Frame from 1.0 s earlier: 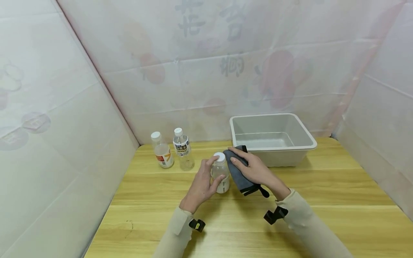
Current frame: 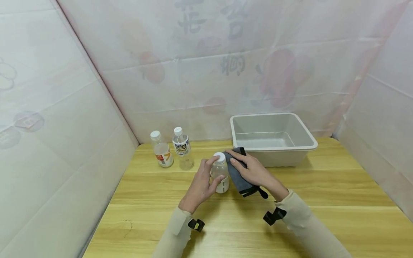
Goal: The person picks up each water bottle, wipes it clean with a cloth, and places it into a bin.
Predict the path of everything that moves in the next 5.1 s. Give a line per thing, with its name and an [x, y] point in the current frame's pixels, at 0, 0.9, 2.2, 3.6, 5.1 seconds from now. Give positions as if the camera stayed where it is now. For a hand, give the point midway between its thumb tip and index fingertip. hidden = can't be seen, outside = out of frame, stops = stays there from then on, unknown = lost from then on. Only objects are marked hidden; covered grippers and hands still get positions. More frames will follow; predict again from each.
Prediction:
clear bottle with white and orange label: [221, 173] [221, 173] [221, 174] [220, 173] [211, 168]
folded gray cloth with black trim: [241, 174] [241, 178] [243, 185] [242, 192] [242, 191]
left hand: [227, 168] [228, 168] [228, 168] [228, 168] [217, 160]
right hand: [234, 156] [236, 162] [237, 169] [237, 177] [245, 166]

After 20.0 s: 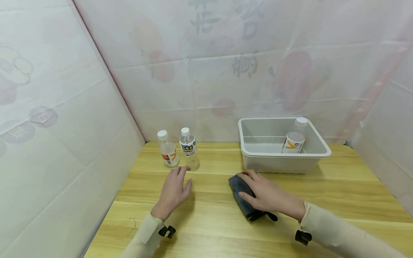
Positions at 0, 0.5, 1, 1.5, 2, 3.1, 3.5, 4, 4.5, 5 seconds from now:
folded gray cloth with black trim: [246, 197] [245, 194] [245, 193] [243, 193] [243, 194] [243, 189] [242, 185] [239, 182] [234, 180] [229, 176]
left hand: [196, 175] [198, 179] [200, 180] [199, 178] [193, 167] [192, 140] [193, 137] [196, 138] [198, 140] [201, 145]
right hand: [245, 185] [247, 191] [249, 197] [247, 196] [250, 195] [252, 186] [250, 182] [247, 178] [241, 176] [237, 172]

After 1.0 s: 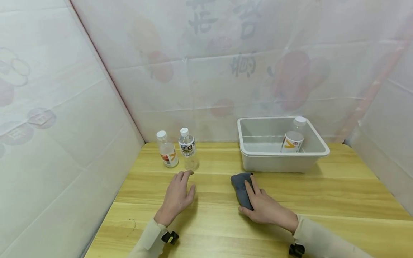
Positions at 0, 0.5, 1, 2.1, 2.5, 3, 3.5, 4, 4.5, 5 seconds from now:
folded gray cloth with black trim: [245, 193] [243, 193] [243, 193] [243, 189] [241, 185] [238, 182] [234, 179] [229, 176] [224, 168] [222, 161]
clear bottle with black and white label: [188, 149] [188, 149] [188, 149] [188, 149] [189, 148] [189, 148] [191, 150] [194, 153] [196, 157] [200, 162]
left hand: [199, 180] [199, 178] [192, 167] [191, 140] [192, 137] [195, 138] [197, 140] [200, 145] [202, 149] [207, 152]
right hand: [249, 197] [247, 195] [249, 194] [251, 186] [250, 181] [246, 178] [241, 176] [236, 172] [231, 164] [228, 156]

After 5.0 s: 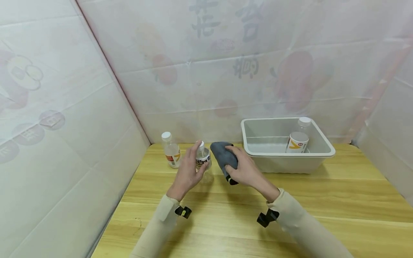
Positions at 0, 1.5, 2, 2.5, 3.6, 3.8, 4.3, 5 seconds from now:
clear bottle with black and white label: [204, 162] [214, 163] stops
right hand: [232, 156] [227, 146] [228, 145] [224, 146] [222, 148] [223, 149] [223, 150] [226, 153]

